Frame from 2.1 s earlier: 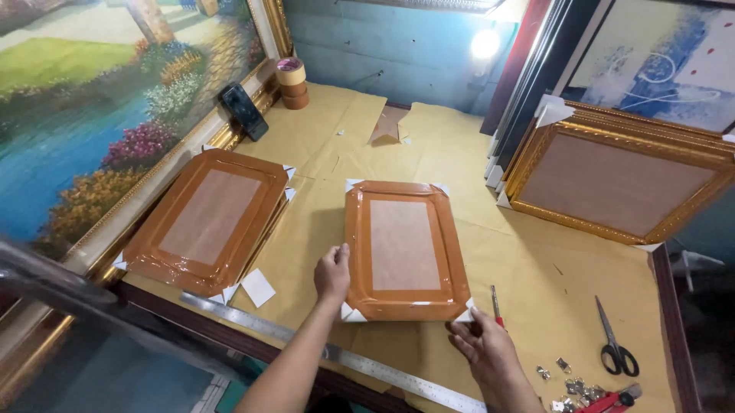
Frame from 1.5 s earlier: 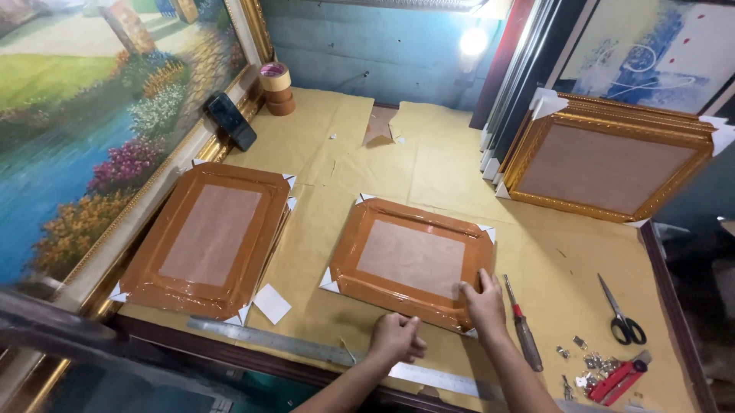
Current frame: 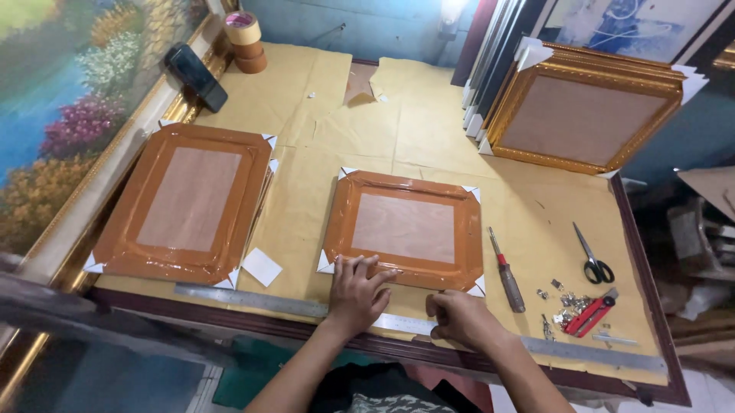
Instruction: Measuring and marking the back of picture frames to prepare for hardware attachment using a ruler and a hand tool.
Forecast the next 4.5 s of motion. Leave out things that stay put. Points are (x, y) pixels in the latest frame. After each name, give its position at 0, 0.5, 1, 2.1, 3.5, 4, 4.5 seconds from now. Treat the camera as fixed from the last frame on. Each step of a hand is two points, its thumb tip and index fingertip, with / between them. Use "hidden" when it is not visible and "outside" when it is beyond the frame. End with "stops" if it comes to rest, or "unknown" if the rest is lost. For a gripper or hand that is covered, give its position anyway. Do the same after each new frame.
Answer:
long steel ruler: (420, 327) (430, 330) (462, 313) (551, 279) (541, 274) (545, 275) (547, 276)
screwdriver with red collar: (506, 273) (506, 273) (506, 273) (506, 273) (541, 246) (529, 264) (520, 274)
left hand: (387, 290)/(394, 275) (392, 296)/(397, 287) (408, 301)/(387, 303) (362, 249)/(326, 247) stops
right hand: (437, 339)/(436, 317) (442, 332)/(430, 316) (459, 304)/(459, 314) (559, 266)/(569, 294) (529, 228)/(532, 237) (513, 270)/(512, 258) (522, 263)/(521, 244)

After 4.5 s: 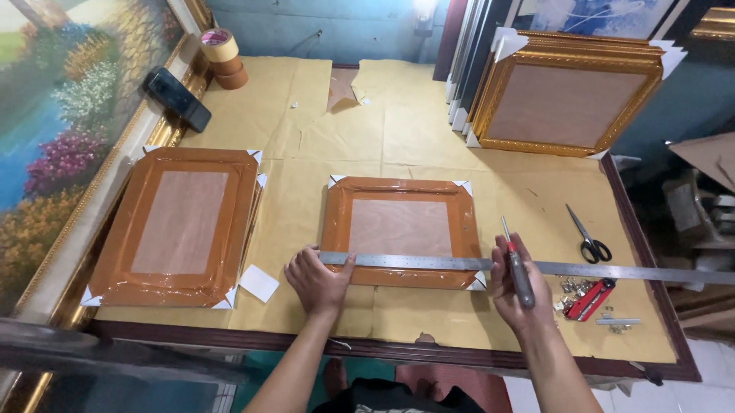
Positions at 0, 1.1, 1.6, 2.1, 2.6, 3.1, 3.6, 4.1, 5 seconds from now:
long steel ruler: (540, 268) (532, 266) (529, 266) (530, 267) (529, 267) (530, 266) (530, 266) (533, 268) (503, 266)
screwdriver with red collar: (516, 266) (448, 270) (448, 266) (453, 263) (452, 263) (452, 262) (452, 265) (501, 272) (540, 291)
left hand: (350, 259)/(320, 255) (348, 258)/(319, 254) (347, 260)/(319, 254) (347, 259)/(319, 254) (348, 260)/(319, 253) (348, 259)/(320, 254) (349, 259)/(320, 255) (351, 259)/(322, 254) (462, 288)/(453, 261)
right hand: (516, 256)/(514, 237) (413, 266)/(413, 254) (414, 270)/(409, 267) (417, 267)/(415, 264) (418, 268)/(415, 264) (421, 269)/(416, 266) (418, 269)/(413, 267) (468, 253)/(466, 249) (542, 285)/(536, 273)

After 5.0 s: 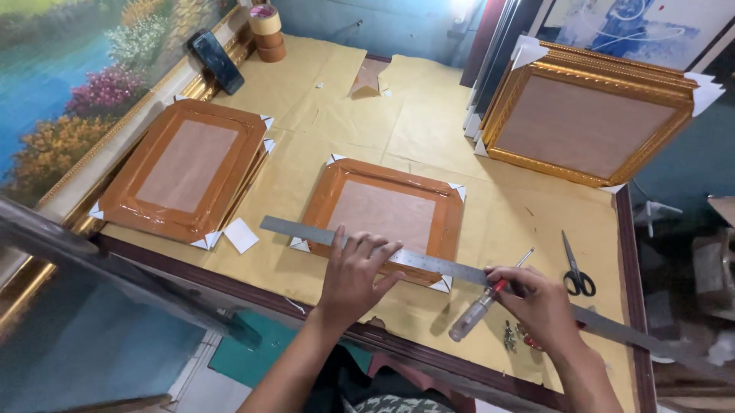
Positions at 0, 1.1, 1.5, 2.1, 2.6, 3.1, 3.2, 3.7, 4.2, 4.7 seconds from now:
long steel ruler: (473, 275) (406, 327) (391, 330) stops
screwdriver with red collar: (487, 298) (340, 312) (425, 352) (550, 395) (612, 341) (542, 305) (534, 301) (534, 294) (534, 282) (460, 272)
small metal hanger: hidden hidden hidden hidden hidden (502, 295) (489, 299) (494, 306) (496, 295) (429, 266)
left hand: (403, 273)/(400, 246) (248, 288)/(257, 276) (272, 296)/(283, 281) (454, 351)/(463, 342) (531, 295)/(541, 292) (505, 299)/(506, 294) (493, 300)/(493, 295) (497, 303)/(490, 305) (500, 301)/(491, 302) (434, 267)/(420, 270)
right hand: (490, 293)/(487, 280) (347, 308)/(347, 299) (419, 357)/(445, 341) (543, 350)/(538, 328) (590, 335)/(577, 317) (534, 327)/(519, 322) (527, 318)/(515, 315) (526, 314)/(525, 314) (506, 289)/(508, 295) (433, 262)/(436, 255)

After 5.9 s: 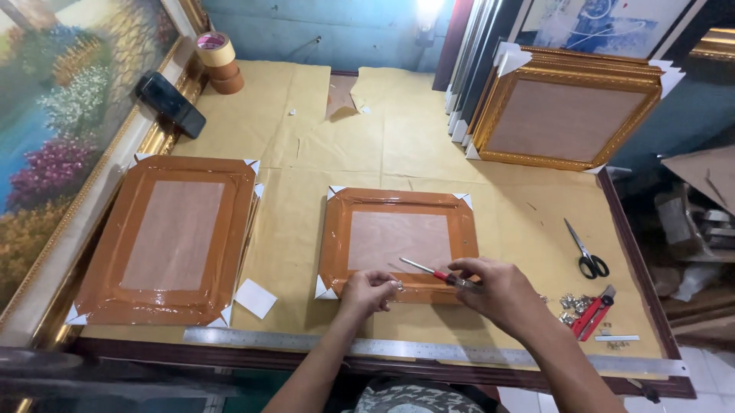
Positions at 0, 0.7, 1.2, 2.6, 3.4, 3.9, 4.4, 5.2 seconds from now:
screwdriver with red collar: (446, 276) (438, 282) (437, 279) (420, 277) (413, 277) (420, 275) (415, 273) (425, 285)
small metal hanger: (399, 285) (401, 289) (401, 288) (399, 290) (400, 290) (402, 292) (399, 293) (413, 301)
left hand: (395, 286)/(396, 282) (396, 289)/(398, 284) (396, 288)/(397, 284) (394, 290)/(399, 285) (400, 287)/(403, 284) (397, 321)/(402, 295) (393, 316)/(401, 296) (405, 330)/(413, 307)
right hand: (461, 296)/(450, 269) (445, 292)/(440, 275) (443, 289)/(436, 270) (424, 281)/(415, 271) (421, 272)/(416, 275) (446, 264)/(421, 280) (436, 266)/(412, 252) (426, 287)/(433, 270)

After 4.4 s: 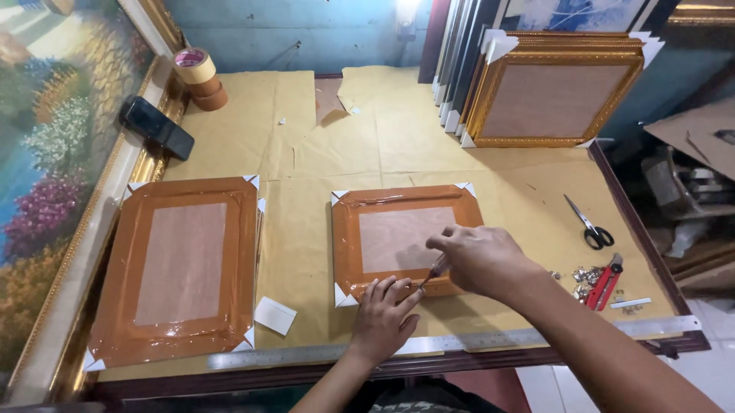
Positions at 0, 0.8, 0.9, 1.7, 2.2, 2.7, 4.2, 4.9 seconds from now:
screwdriver with red collar: (436, 270) (446, 280) (449, 281) (435, 280) stops
small metal hanger: (419, 290) (434, 296) (433, 296) (425, 299) stops
left hand: (417, 314)/(422, 293) (430, 326)/(434, 302) (430, 328)/(436, 302) (423, 328)/(427, 302) stops
right hand: (457, 260)/(429, 249) (447, 281)/(452, 264) (457, 260)/(454, 260) (451, 275)/(443, 277) (461, 274)/(435, 285) (452, 270)/(435, 282) (440, 263)/(459, 275) (434, 278)/(449, 269)

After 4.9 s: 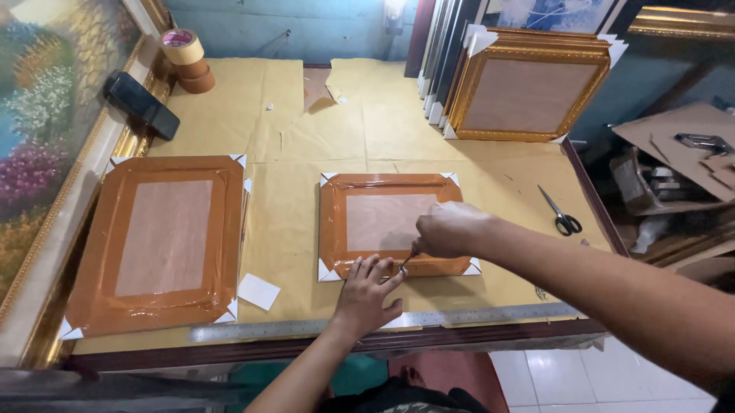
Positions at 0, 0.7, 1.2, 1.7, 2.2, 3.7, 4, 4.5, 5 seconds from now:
right hand: (413, 247)/(428, 241) (424, 249)/(417, 247) (419, 242)/(426, 249) (413, 245)/(415, 248) (415, 244)/(415, 250) (411, 244)/(421, 232) (418, 258)/(420, 261) (428, 244)/(420, 259) (430, 244)/(416, 258)

